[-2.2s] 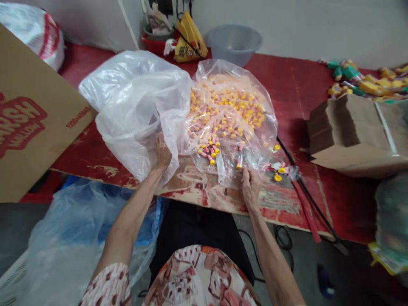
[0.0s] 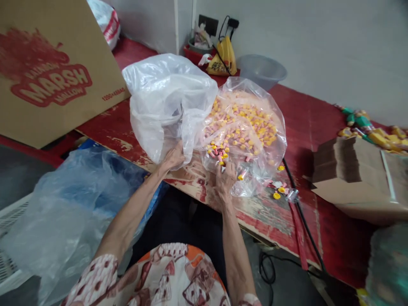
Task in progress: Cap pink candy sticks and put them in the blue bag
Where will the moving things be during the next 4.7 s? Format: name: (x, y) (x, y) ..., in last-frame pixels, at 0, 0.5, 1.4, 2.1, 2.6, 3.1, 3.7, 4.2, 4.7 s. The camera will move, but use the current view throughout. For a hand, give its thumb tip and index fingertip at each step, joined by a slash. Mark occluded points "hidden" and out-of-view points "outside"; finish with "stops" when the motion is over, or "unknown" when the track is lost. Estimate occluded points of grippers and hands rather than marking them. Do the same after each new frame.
pink candy stick with yellow cap: (222, 167) (219, 168) (223, 167) (217, 169) (233, 188) (227, 186) hidden hidden (209, 178)
clear bag of pink and yellow candy: (244, 134) (244, 134) (244, 134) (244, 134) (244, 134) (244, 134) (249, 130) stops
left hand: (184, 154)/(185, 146) (190, 149)/(186, 135) (207, 162)/(206, 148) (220, 166)/(210, 161) (237, 186)/(228, 180) (232, 185)/(224, 181) (213, 177)/(212, 174) (212, 178)/(215, 178) (213, 181)/(214, 179)
right hand: (221, 163)/(220, 161) (222, 170)/(219, 166) (223, 169)/(220, 165) (221, 170)/(218, 162) (251, 168)/(230, 162) (250, 169)/(230, 164) (260, 179)/(244, 170) (249, 171)/(238, 168) (240, 158)/(234, 158)

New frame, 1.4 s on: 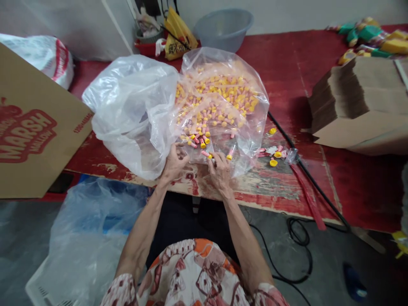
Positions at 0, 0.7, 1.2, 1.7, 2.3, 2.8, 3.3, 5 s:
pink candy stick with yellow cap: (207, 155) (199, 160) (220, 173) (213, 174) hidden hidden (197, 170) (200, 163)
left hand: (189, 155)/(184, 142) (197, 157)/(191, 154) (220, 170)/(213, 167) (215, 172)/(210, 170) (200, 168)/(198, 166) (199, 170)/(201, 168) (201, 172)/(202, 170) (203, 161)/(199, 160)
right hand: (207, 157)/(204, 153) (202, 159)/(199, 152) (233, 146)/(213, 147) (231, 147)/(213, 149) (244, 154)/(229, 150) (231, 150)/(222, 151) (219, 139)/(214, 142) (248, 131)/(243, 142)

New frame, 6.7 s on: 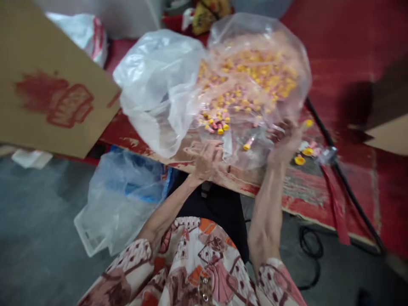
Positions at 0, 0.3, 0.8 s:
clear bag of pink and yellow candy: (252, 87) (242, 98) (229, 99)
left hand: (219, 150)/(224, 146) (196, 156)/(197, 153) (206, 223)/(216, 227)
right hand: (300, 124)/(281, 123) (255, 161)/(251, 160) (252, 169)/(251, 168)

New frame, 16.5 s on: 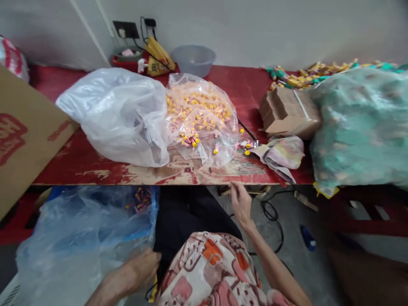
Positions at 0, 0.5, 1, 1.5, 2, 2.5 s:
pink candy stick with yellow cap: hidden hidden hidden (206, 145) (192, 152) (192, 145)
left hand: (150, 266)/(157, 268) (144, 138)/(145, 134) (145, 146)/(145, 146) (181, 145)/(179, 144) (187, 146)/(186, 148) (194, 157)/(195, 156)
right hand: (233, 186)/(228, 183) (216, 155)/(211, 153) (195, 141)/(195, 141) (206, 147)/(203, 146) (195, 150)/(194, 152) (212, 140)/(208, 137)

